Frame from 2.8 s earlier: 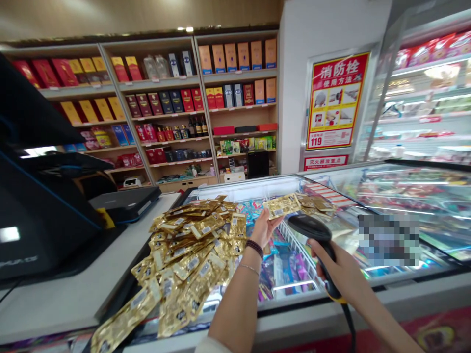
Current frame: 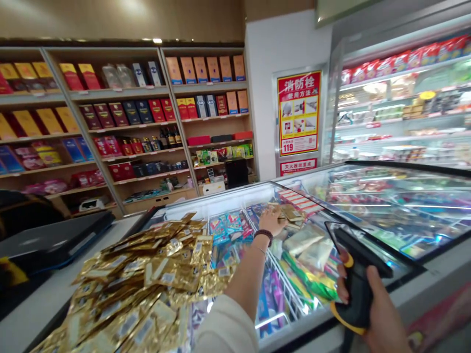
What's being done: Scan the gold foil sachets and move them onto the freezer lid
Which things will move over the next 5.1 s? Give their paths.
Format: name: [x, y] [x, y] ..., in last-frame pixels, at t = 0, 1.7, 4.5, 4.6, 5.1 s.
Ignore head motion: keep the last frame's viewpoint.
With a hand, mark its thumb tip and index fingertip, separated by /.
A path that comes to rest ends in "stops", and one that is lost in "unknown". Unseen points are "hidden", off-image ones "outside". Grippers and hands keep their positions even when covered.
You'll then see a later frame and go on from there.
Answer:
black and yellow barcode scanner: [358, 275] [278, 281] hidden hidden [364, 273]
gold foil sachet: [284, 215] hidden [146, 241] hidden hidden
right hand: [361, 262]/[343, 260] [264, 276]/[272, 289] unknown

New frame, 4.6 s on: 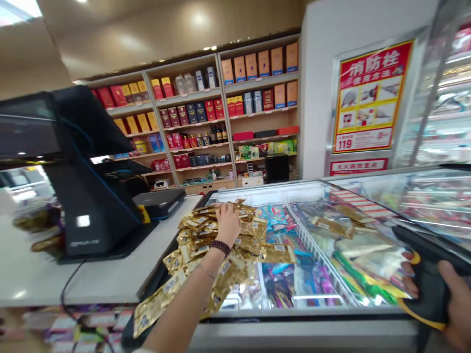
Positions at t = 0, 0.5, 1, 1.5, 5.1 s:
black and yellow barcode scanner: hidden [459, 279] [453, 278] [374, 263] [423, 277]
gold foil sachet: [333, 227] [333, 227] [334, 228] [308, 221] hidden
left hand: [239, 218]/[242, 215] [341, 225]/[329, 218] [330, 233]/[325, 220] [298, 214]/[292, 220] [307, 215]/[300, 211]

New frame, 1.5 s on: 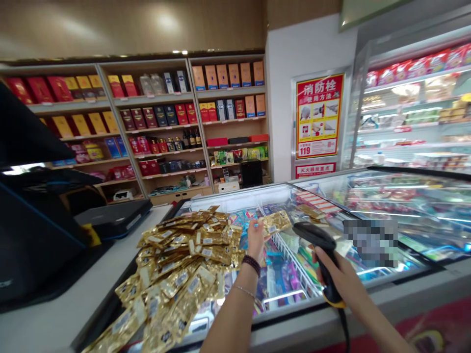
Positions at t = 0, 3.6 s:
black and yellow barcode scanner: [324, 255] [357, 260]
left hand: [265, 217]/[261, 224] [274, 217]/[269, 214]
right hand: [314, 245]/[315, 258] [350, 241]/[346, 253]

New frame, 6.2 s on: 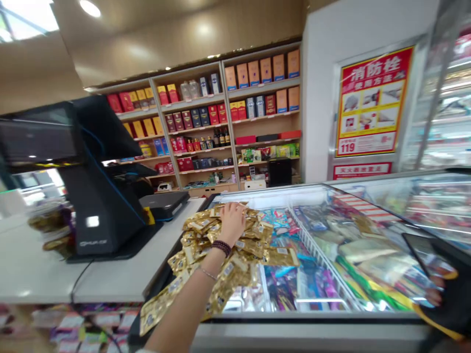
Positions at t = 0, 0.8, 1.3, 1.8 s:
black and yellow barcode scanner: hidden hidden [422, 276] [323, 248]
gold foil sachet: [366, 226] [347, 214] [291, 210] [286, 217]
left hand: [243, 217]/[248, 211] [351, 226]/[340, 211] [290, 213]/[292, 214] [283, 219]/[282, 221]

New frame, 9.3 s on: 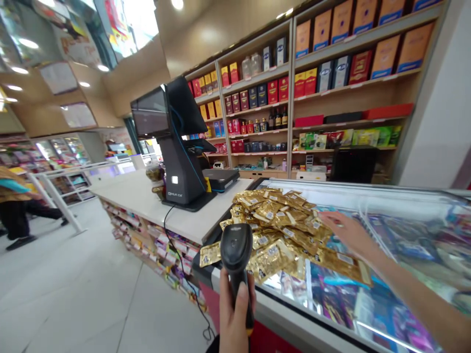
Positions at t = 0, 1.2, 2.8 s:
black and yellow barcode scanner: [237, 263] [289, 239] [296, 243]
gold foil sachet: [313, 225] [318, 209] [317, 213]
left hand: [241, 281]/[236, 258] [295, 247]/[293, 243] [295, 247]/[302, 254]
right hand: [321, 214]/[319, 217] [325, 215]/[326, 211] [332, 215]/[329, 216]

